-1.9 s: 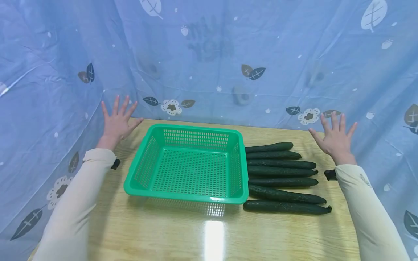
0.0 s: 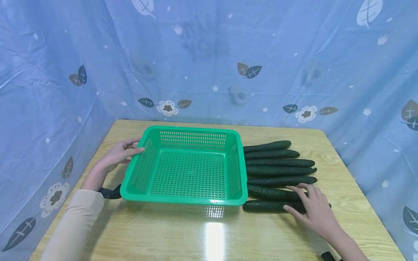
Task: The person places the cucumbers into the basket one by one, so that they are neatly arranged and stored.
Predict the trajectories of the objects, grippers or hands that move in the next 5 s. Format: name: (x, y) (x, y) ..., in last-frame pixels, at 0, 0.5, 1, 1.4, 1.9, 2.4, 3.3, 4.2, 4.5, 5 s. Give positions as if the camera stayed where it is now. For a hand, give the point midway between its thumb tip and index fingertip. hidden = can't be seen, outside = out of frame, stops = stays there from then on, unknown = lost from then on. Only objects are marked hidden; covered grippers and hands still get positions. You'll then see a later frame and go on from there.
dark green cucumber: (285, 207) (285, 207) (286, 207) (286, 206) (292, 207) (298, 200) (299, 166) (247, 148) (236, 145) (223, 136)
right hand: (288, 199) (285, 211) (284, 211) (286, 207) (283, 208) (290, 200) (293, 165) (242, 149) (230, 145) (214, 136)

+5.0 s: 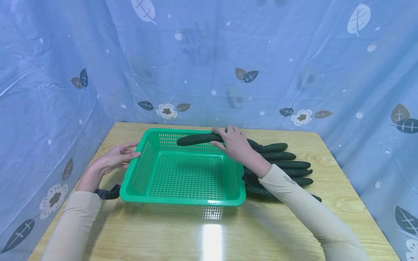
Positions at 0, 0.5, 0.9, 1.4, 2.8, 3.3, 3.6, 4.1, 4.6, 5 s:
dark green cucumber: (220, 138) (208, 136) (202, 137) (195, 142) (191, 153) stops
right hand: (212, 139) (200, 137) (193, 138) (186, 142) (190, 154) (189, 153) (193, 151) (201, 152) (208, 149) (215, 147)

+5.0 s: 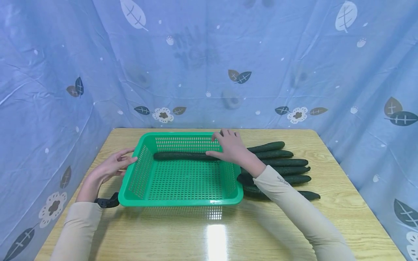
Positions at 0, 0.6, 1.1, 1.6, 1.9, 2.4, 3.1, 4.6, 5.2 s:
thick dark green cucumber: (281, 195) (281, 195) (281, 195) (281, 195) (281, 195) (281, 195) (278, 193) (282, 176) (272, 162)
right hand: (210, 148) (230, 148) (244, 153) (254, 165) (259, 172) (269, 187) (270, 196) (278, 177) (263, 163)

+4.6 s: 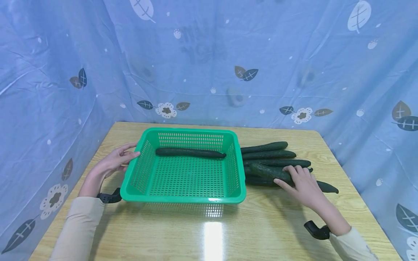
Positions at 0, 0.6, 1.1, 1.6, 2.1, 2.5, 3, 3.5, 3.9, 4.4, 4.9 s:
thick dark green cucumber: (289, 178) (279, 163) (263, 153) (246, 145) (228, 143) (214, 144) (199, 147) (192, 150) (191, 152) (191, 155) (191, 158)
right hand: (281, 177) (267, 163) (250, 152) (233, 145) (216, 144) (202, 144) (187, 145) (180, 147) (180, 150) (182, 155) (184, 160)

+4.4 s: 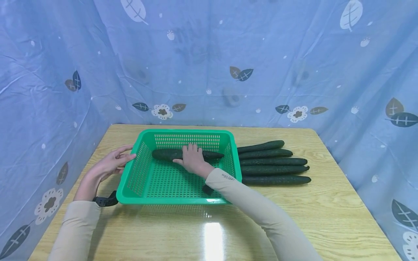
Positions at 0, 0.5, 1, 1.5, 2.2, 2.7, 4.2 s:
right hand: (179, 156) (181, 161) (184, 156) (188, 154) (203, 148) (216, 143) (255, 160)

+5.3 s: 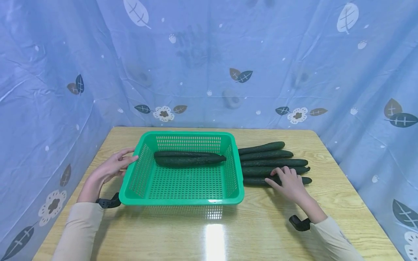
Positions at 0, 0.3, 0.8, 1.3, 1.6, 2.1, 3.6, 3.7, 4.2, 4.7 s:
dark green cucumber: (276, 181) (276, 181) (276, 181) (275, 180) (276, 179) (277, 170) (245, 146) (241, 145) (223, 143) (208, 144)
right hand: (270, 179) (271, 183) (270, 183) (271, 182) (273, 180) (276, 169) (238, 146) (234, 145) (217, 143) (201, 144)

